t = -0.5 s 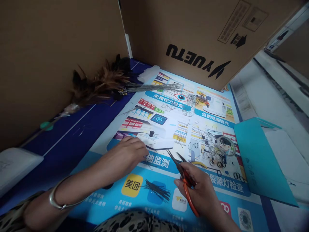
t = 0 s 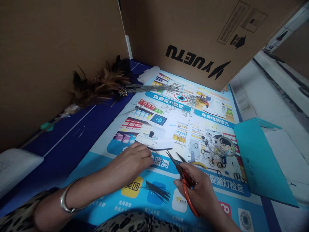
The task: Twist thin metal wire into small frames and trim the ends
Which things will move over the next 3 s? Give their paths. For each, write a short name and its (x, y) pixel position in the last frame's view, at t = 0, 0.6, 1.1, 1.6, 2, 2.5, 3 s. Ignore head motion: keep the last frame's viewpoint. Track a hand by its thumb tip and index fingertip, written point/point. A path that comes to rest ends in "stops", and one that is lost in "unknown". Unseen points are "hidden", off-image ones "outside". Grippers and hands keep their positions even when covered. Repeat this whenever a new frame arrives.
red-handled scissors: (183, 175) (182, 176) (184, 179) (180, 188) (191, 185) (188, 183) (187, 185)
thin metal wire frame: hidden hidden (155, 158) (162, 155) (170, 153) stops
left hand: (151, 164)/(151, 166) (150, 165)/(152, 166) (152, 157)/(151, 162) (158, 154)/(158, 157) (167, 150)/(165, 156) stops
right hand: (177, 181)/(176, 172) (176, 182)/(175, 171) (182, 191)/(176, 182) (189, 207)/(174, 190) (200, 202)/(180, 187) (201, 211)/(180, 188) (202, 213)/(180, 189)

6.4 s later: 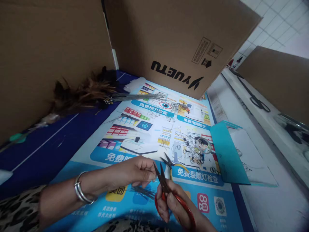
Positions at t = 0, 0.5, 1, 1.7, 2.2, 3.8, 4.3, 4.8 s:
red-handled scissors: (166, 189) (261, 180) (271, 189) (246, 187) (187, 159) (183, 161) (181, 164) hidden
thin metal wire frame: (157, 175) (260, 160) (256, 165) (234, 165) (172, 162) hidden hidden hidden
left hand: (157, 177)/(156, 180) (261, 168)/(251, 162) (266, 162)/(263, 162) (236, 167)/(227, 165) (172, 159)/(170, 161) (141, 150)/(142, 155) (142, 154)/(143, 155) (169, 170)/(168, 176)
right hand: (170, 195)/(159, 198) (273, 178)/(253, 178) (283, 187)/(265, 185) (243, 182)/(237, 180) (176, 159)/(180, 153) (174, 159)/(176, 155) (174, 162)/(172, 158) unknown

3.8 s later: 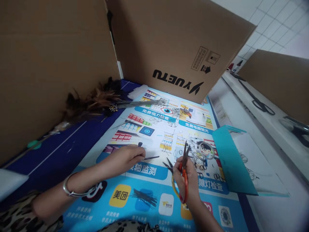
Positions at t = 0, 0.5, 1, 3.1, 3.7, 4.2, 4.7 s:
red-handled scissors: (184, 167) (181, 170) hidden (172, 177) (172, 180) (176, 179) (197, 179)
thin metal wire frame: hidden hidden (172, 175) (164, 153) (164, 156) (166, 155) (193, 168)
left hand: (143, 156)/(143, 160) (144, 160)/(144, 161) (170, 176)/(169, 182) (162, 154)/(162, 157) (162, 158)/(161, 159) (163, 154)/(164, 155) (190, 170)/(194, 172)

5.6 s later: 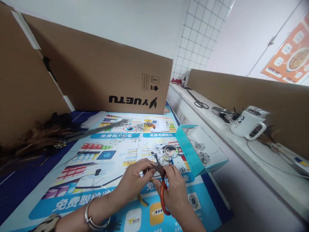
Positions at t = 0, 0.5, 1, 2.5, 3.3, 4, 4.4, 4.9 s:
red-handled scissors: (163, 176) (189, 161) (200, 164) (143, 165) (144, 168) stops
thin metal wire frame: (156, 168) (186, 149) (204, 150) hidden hidden hidden hidden hidden
left hand: (154, 169)/(160, 171) (183, 151)/(187, 155) (198, 154)/(200, 156) (98, 176)/(101, 180) (88, 182)/(89, 187) (105, 182)/(105, 186) (107, 181)/(108, 184) (108, 171)/(108, 174)
right hand: (157, 179)/(161, 171) (183, 160)/(183, 162) (197, 161)/(193, 164) (136, 165)/(137, 169) (137, 169)/(139, 169) (135, 171)/(138, 172) stops

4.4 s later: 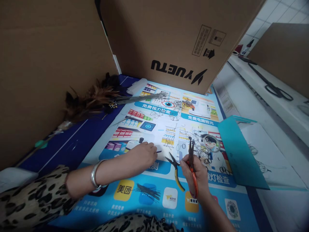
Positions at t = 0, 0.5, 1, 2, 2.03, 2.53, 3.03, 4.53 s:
red-handled scissors: (191, 164) (191, 164) (190, 163) (163, 154) (163, 153) (163, 155) (174, 160) outside
thin metal wire frame: hidden hidden (151, 139) (152, 150) (152, 150) (156, 149) (159, 149) outside
left hand: (152, 157)/(153, 159) (155, 150)/(154, 152) (152, 136)/(152, 140) (150, 143)/(151, 149) (150, 143)/(151, 149) (154, 148)/(155, 151) (156, 149)/(155, 153) outside
right hand: (182, 163)/(183, 163) (182, 162)/(183, 163) (181, 162)/(183, 163) (149, 159)/(156, 154) (149, 159)/(155, 154) (152, 160)/(157, 155) (164, 163)/(166, 159) outside

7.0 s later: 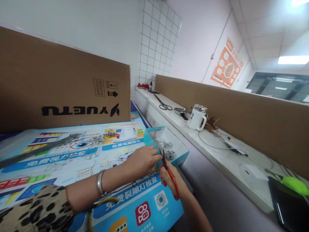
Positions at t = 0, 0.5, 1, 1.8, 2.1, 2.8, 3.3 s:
red-handled scissors: (166, 166) (162, 163) (155, 174) (143, 191) (102, 206) (113, 202) (89, 189)
thin metal wire frame: (162, 157) (159, 154) (163, 150) (102, 172) (35, 213) (13, 220) (25, 214)
left hand: (157, 160)/(160, 161) (156, 160)/(156, 160) (160, 156)/(162, 157) (100, 173)/(107, 169) (29, 213)/(48, 203) (9, 218)/(32, 209) (8, 226)/(30, 216)
right hand: (163, 170)/(162, 173) (159, 165)/(161, 172) unknown

